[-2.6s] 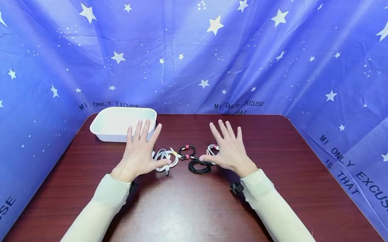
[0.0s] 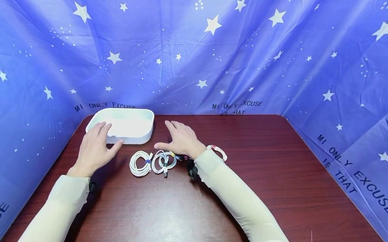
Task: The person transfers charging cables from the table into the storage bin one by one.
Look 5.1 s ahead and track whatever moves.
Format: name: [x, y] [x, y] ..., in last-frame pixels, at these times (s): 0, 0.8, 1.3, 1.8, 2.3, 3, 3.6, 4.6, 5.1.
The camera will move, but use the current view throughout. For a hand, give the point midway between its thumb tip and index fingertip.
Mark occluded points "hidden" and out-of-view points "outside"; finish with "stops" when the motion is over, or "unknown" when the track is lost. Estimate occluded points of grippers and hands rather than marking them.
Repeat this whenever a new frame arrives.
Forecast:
white plastic storage bin: [120, 126] [121, 125] [120, 126] [121, 125] [120, 125] [120, 125] [121, 125] [126, 126] [128, 125]
left hand: [119, 134] [103, 126] [96, 125] [95, 126] [97, 127] [98, 127] [98, 128] [103, 128] [106, 127]
right hand: [166, 133] [156, 127] [151, 129] [152, 128] [150, 127] [149, 126] [149, 127] [155, 125] [158, 125]

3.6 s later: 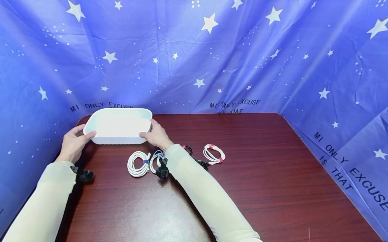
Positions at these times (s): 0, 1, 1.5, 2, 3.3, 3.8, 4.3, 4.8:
white plastic storage bin: [118, 126] [123, 126] [125, 126] [128, 126] [135, 125] [136, 125] [139, 125] [141, 125]
left hand: [95, 128] [100, 128] [103, 128] [106, 128] [112, 128] [115, 128] [117, 128] [120, 128]
right hand: [147, 127] [153, 125] [155, 125] [158, 125] [164, 125] [167, 124] [169, 124] [170, 124]

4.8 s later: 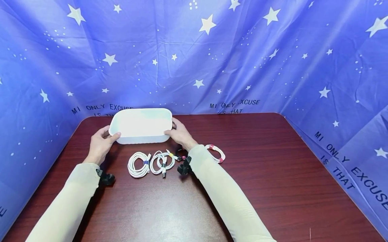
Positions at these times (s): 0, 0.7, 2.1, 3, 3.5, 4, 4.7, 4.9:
white plastic storage bin: [141, 126] [143, 125] [149, 126] [152, 126] [153, 126] [156, 125] [159, 125] [159, 125]
left hand: [120, 129] [122, 129] [127, 129] [130, 129] [132, 129] [135, 129] [138, 129] [138, 129]

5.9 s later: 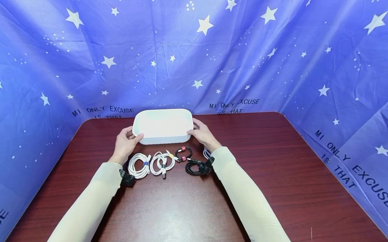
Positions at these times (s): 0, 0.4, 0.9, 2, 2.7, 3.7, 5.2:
white plastic storage bin: [163, 126] [165, 126] [167, 126] [171, 126] [173, 126] [176, 126] [176, 126]
left hand: [143, 131] [145, 131] [147, 131] [151, 131] [153, 131] stops
right hand: [193, 125] [195, 125] [198, 125] [202, 125] [205, 125] stops

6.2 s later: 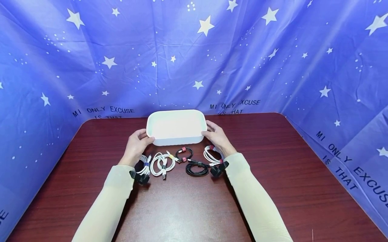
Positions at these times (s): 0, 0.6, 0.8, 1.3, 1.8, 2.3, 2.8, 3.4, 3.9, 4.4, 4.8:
left hand: [154, 134] [150, 138] [148, 140] [145, 148] [144, 154] [142, 158] stops

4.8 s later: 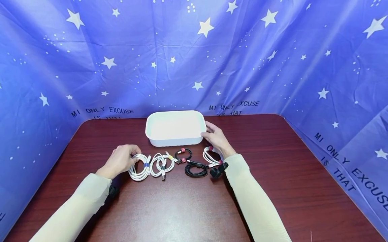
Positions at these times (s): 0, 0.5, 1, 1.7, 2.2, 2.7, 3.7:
coiled white cable with blue tie: [139, 167] [140, 168] [140, 167] [140, 168] [141, 168] [140, 167] [149, 148]
left hand: [142, 158] [142, 158] [143, 159] [143, 159] [145, 159] [143, 158] [154, 138]

